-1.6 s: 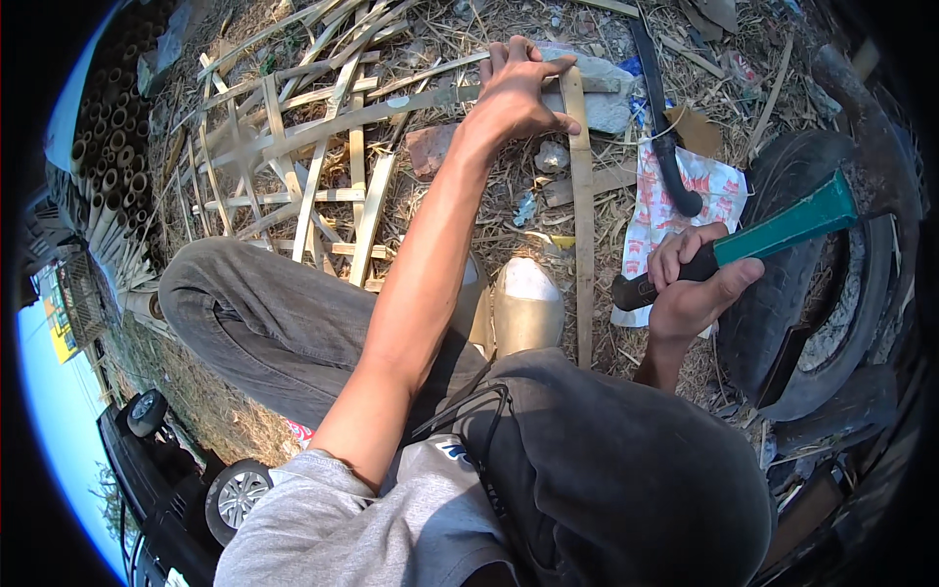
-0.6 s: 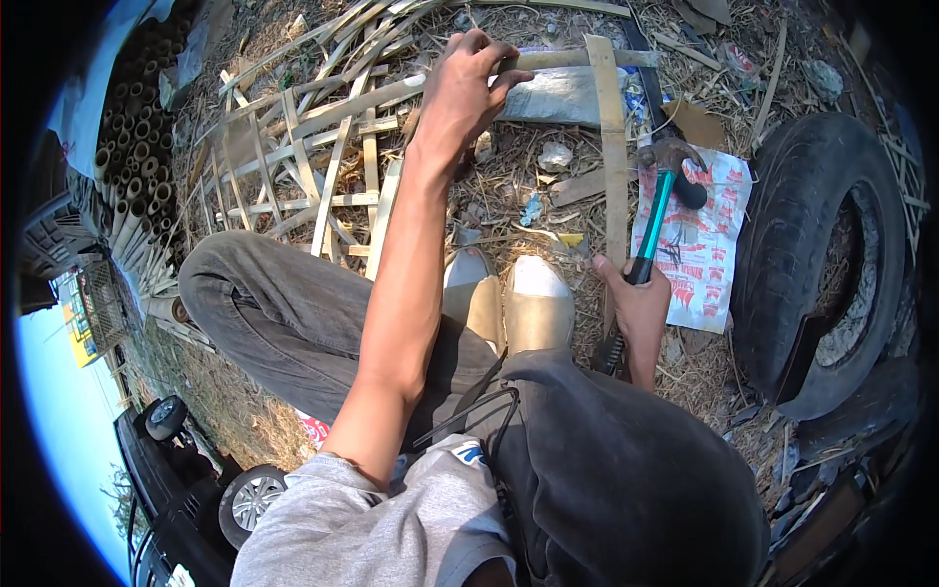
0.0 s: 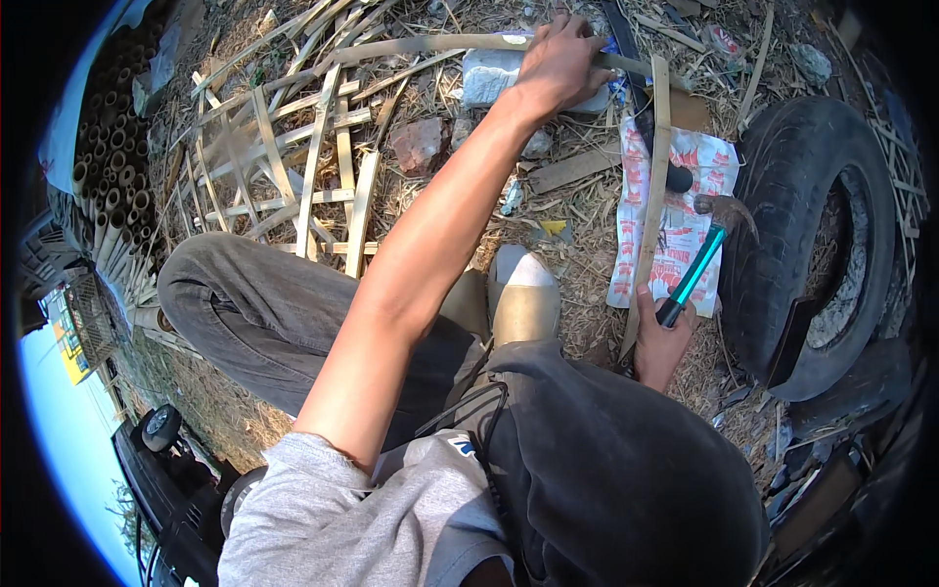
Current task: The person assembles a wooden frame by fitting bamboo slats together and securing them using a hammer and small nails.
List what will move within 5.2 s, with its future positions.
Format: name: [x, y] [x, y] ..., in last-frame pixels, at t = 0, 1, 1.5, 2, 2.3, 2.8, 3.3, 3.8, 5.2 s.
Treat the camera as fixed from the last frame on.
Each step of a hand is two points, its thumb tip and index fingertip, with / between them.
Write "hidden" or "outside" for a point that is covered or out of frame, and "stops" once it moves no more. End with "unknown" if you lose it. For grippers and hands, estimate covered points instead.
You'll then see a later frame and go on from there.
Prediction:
claw hammer with green and black handle: [695, 269] [577, 230] [579, 261] [589, 276] [573, 277] stops
U-shaped bamboo slat frame: [491, 41] [517, 41] [525, 45] [523, 42] [527, 43] [531, 32] outside outside [598, 54]
left hand: [607, 73]/[600, 47] [413, 56]/[406, 53] [430, 59]/[420, 70] [423, 50]/[411, 54] [428, 50]/[428, 60] [411, 35]/[419, 40] outside/[490, 2] outside outside
right hand: [644, 287]/[658, 312] [550, 271]/[576, 272] [559, 295]/[582, 295] [579, 309]/[594, 311] [575, 315]/[597, 310] [664, 257]/[680, 256] [736, 266]/[751, 267] [714, 270]/[722, 271] [680, 27]/[659, 31]

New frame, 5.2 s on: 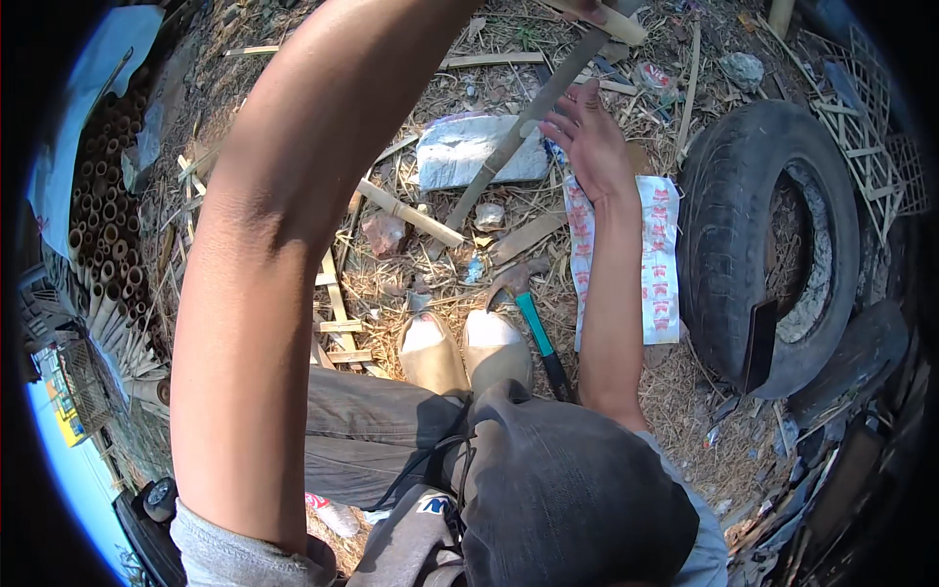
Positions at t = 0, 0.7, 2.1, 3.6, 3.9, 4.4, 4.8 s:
U-shaped bamboo slat frame: [525, 125] [474, 81] [363, 220] [371, 250] [408, 237] [429, 222] [430, 197]
left hand: [567, 28]/[585, 30] [468, 145]/[487, 128] [454, 245]/[434, 223] [473, 226]/[445, 222] [299, 183]/[278, 205] [296, 171]/[283, 177] [317, 168]/[307, 172]
right hand: [593, 85]/[577, 90] [518, 182]/[546, 185] [521, 203]/[521, 207] [528, 215]/[528, 220] [540, 213]/[540, 215] [559, 196]/[561, 203] [538, 162]/[542, 170]

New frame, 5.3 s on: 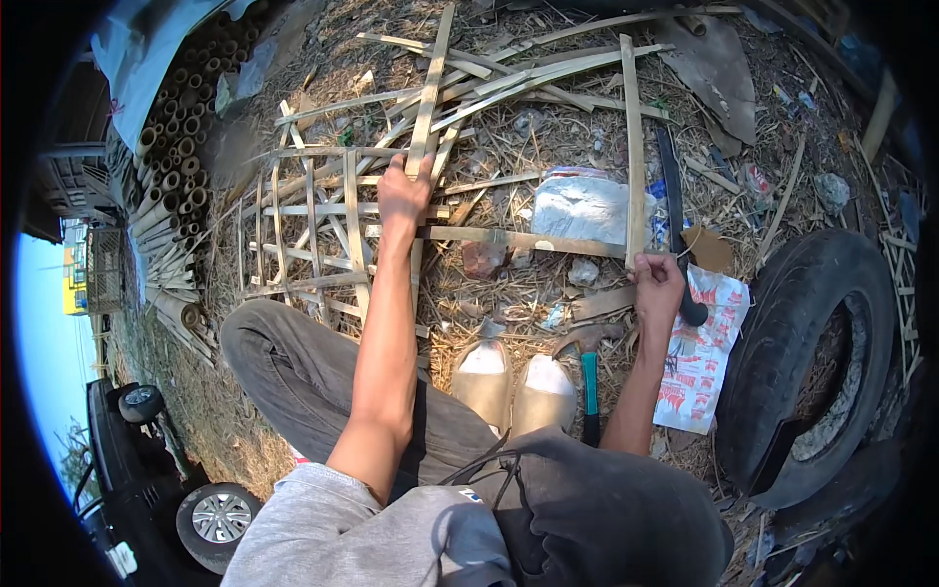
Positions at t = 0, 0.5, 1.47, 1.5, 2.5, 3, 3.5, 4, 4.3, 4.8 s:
U-shaped bamboo slat frame: [525, 241] [522, 238] [514, 236] [511, 236] [511, 208] [517, 194] [504, 187] [507, 190] [513, 190] [516, 191]
left hand: [424, 156]/[405, 159] [631, 252]/[621, 257] [598, 240]/[592, 254] [597, 242]/[591, 255] [581, 220]/[560, 259] [576, 208]/[558, 239] [528, 194]/[515, 196] [528, 192]/[518, 189] [556, 204]/[520, 198] [615, 222]/[515, 207]
right hand: [639, 255]/[640, 261] [642, 257]/[642, 260] [620, 257]/[624, 257] [618, 257]/[622, 256] [621, 240]/[622, 242] [627, 227]/[631, 228] [616, 228]/[631, 225] [614, 233]/[630, 229] [612, 237]/[624, 233] [621, 236]/[622, 239]

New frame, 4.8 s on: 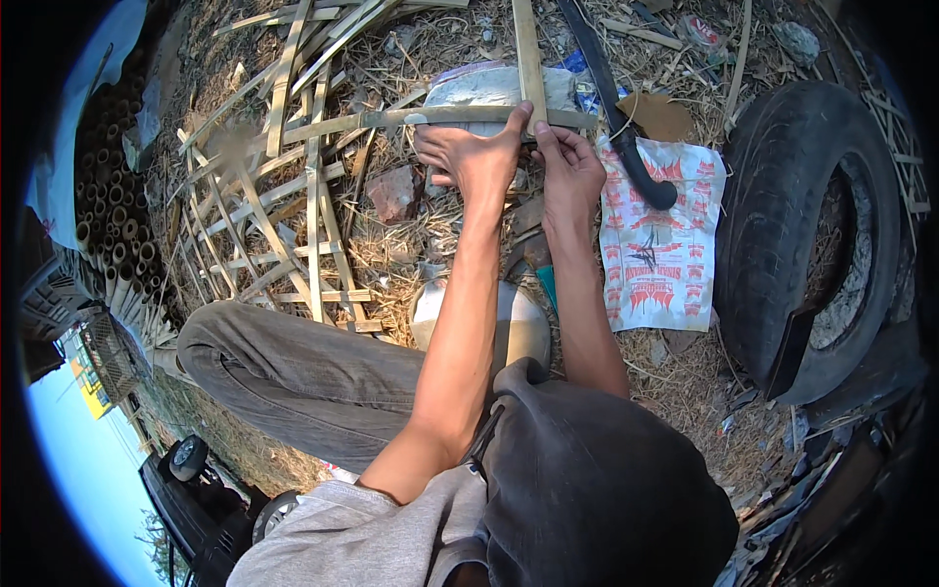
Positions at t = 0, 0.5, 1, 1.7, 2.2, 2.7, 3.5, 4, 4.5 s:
small nail: hidden hidden [637, 257] [650, 241] hidden hidden [564, 247] [573, 241] [584, 234]
left hand: [530, 112]/[415, 134] [532, 112]/[424, 130] [532, 119]/[416, 126] [631, 260]/[651, 232] [533, 202]/[549, 185] [551, 237]/[548, 223] [544, 245]/[540, 224] [547, 243]/[541, 221] [577, 236]/[575, 226]
right hand: [540, 126]/[545, 128] [545, 149]/[551, 147] [634, 261]/[644, 255] [642, 251]/[650, 247] [557, 264]/[576, 267] [576, 260]/[580, 258] [560, 249]/[569, 236] [581, 248]/[584, 250] [590, 244]/[594, 241]

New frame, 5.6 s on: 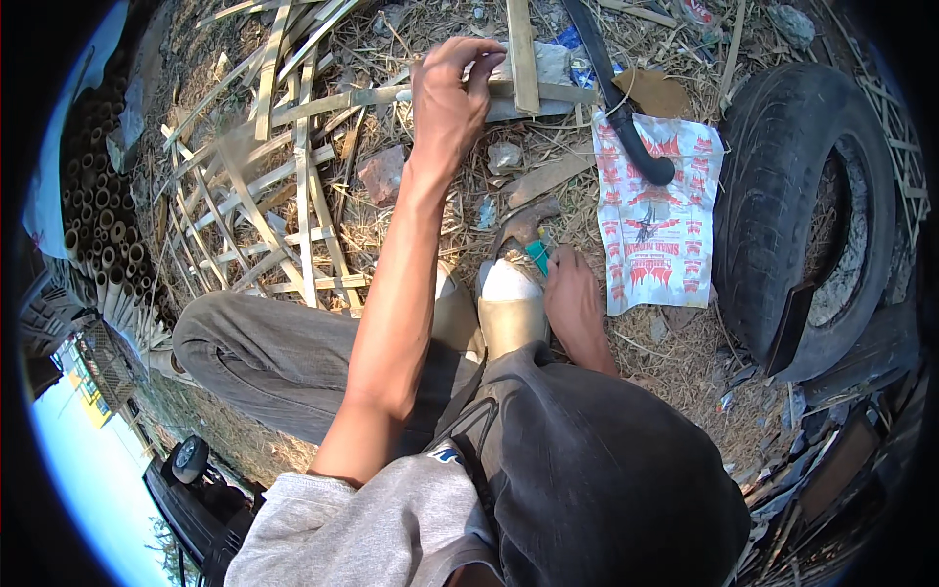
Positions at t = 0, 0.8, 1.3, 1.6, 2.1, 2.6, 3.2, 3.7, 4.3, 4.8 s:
claw hammer with green and black handle: [541, 260] [583, 240] [549, 81] [569, 73] [513, 106] [588, 197] [566, 116] [536, 123] [627, 261] [615, 269]
U-shaped bamboo slat frame: [390, 94] [350, 111] [349, 116] [355, 118] [346, 122] [311, 135] [326, 126] [335, 124] [317, 130] [332, 127]
small nail: [500, 51] hidden hidden hidden hidden [404, 66] [427, 83] [413, 77] [404, 95] [493, 85]
left hand: [492, 55]/[496, 43] [329, 74]/[327, 65] [329, 77]/[328, 72] [330, 79]/[330, 78] [323, 84]/[324, 83] [402, 72]/[394, 69] [427, 84]/[421, 81] [411, 82]/[409, 83] [401, 98]/[394, 97] [487, 90]/[481, 85]
right hand: [544, 267]/[562, 252] [547, 235]/[580, 240] [506, 71]/[533, 86] [524, 65]/[545, 76] [473, 98]/[494, 112] [544, 189]/[569, 214] [522, 90]/[568, 69] [477, 128]/[533, 107] [589, 260]/[613, 233] [595, 241]/[597, 241]

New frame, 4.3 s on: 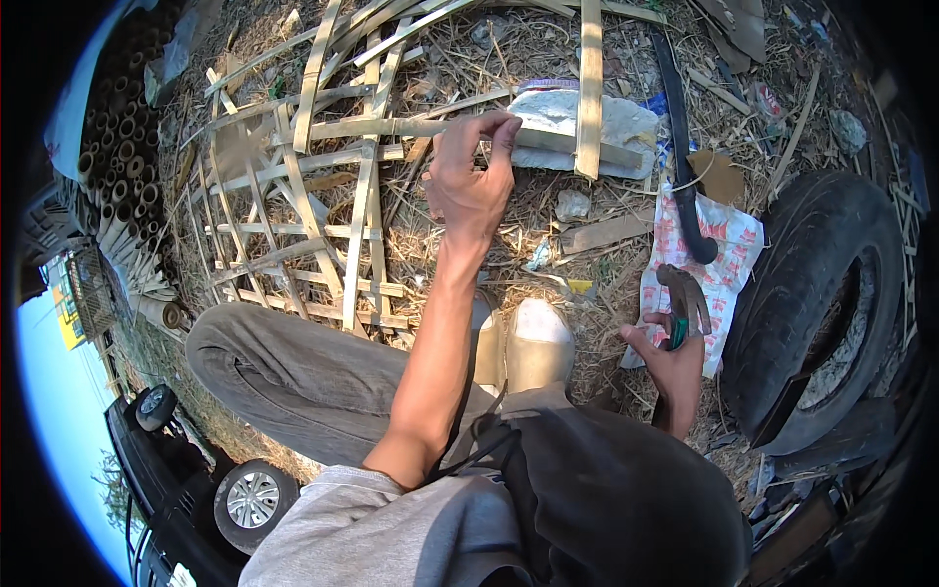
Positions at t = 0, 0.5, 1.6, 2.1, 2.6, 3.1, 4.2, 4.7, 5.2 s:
claw hammer with green and black handle: [673, 336] [662, 335] [656, 291] [653, 290] [650, 285] [656, 235] [658, 227] [650, 229] [653, 234]
U-shaped bamboo slat frame: [425, 128] [441, 124] stops
small nail: [518, 120] [603, 139] [598, 135] [600, 139] [602, 146] stops
left hand: [515, 123]/[506, 118] [597, 142]/[591, 135] [595, 132]/[593, 124] [595, 137]/[597, 128] [596, 146]/[600, 139] [592, 148]/[599, 139] stops
right hand: [635, 323]/[659, 302] [643, 306]/[642, 305] [651, 220]/[657, 217] [655, 219]/[656, 230] [646, 225]/[650, 210] [641, 185]/[643, 171] [646, 180]/[639, 179] [639, 179]/[636, 168] [643, 186]/[640, 178]

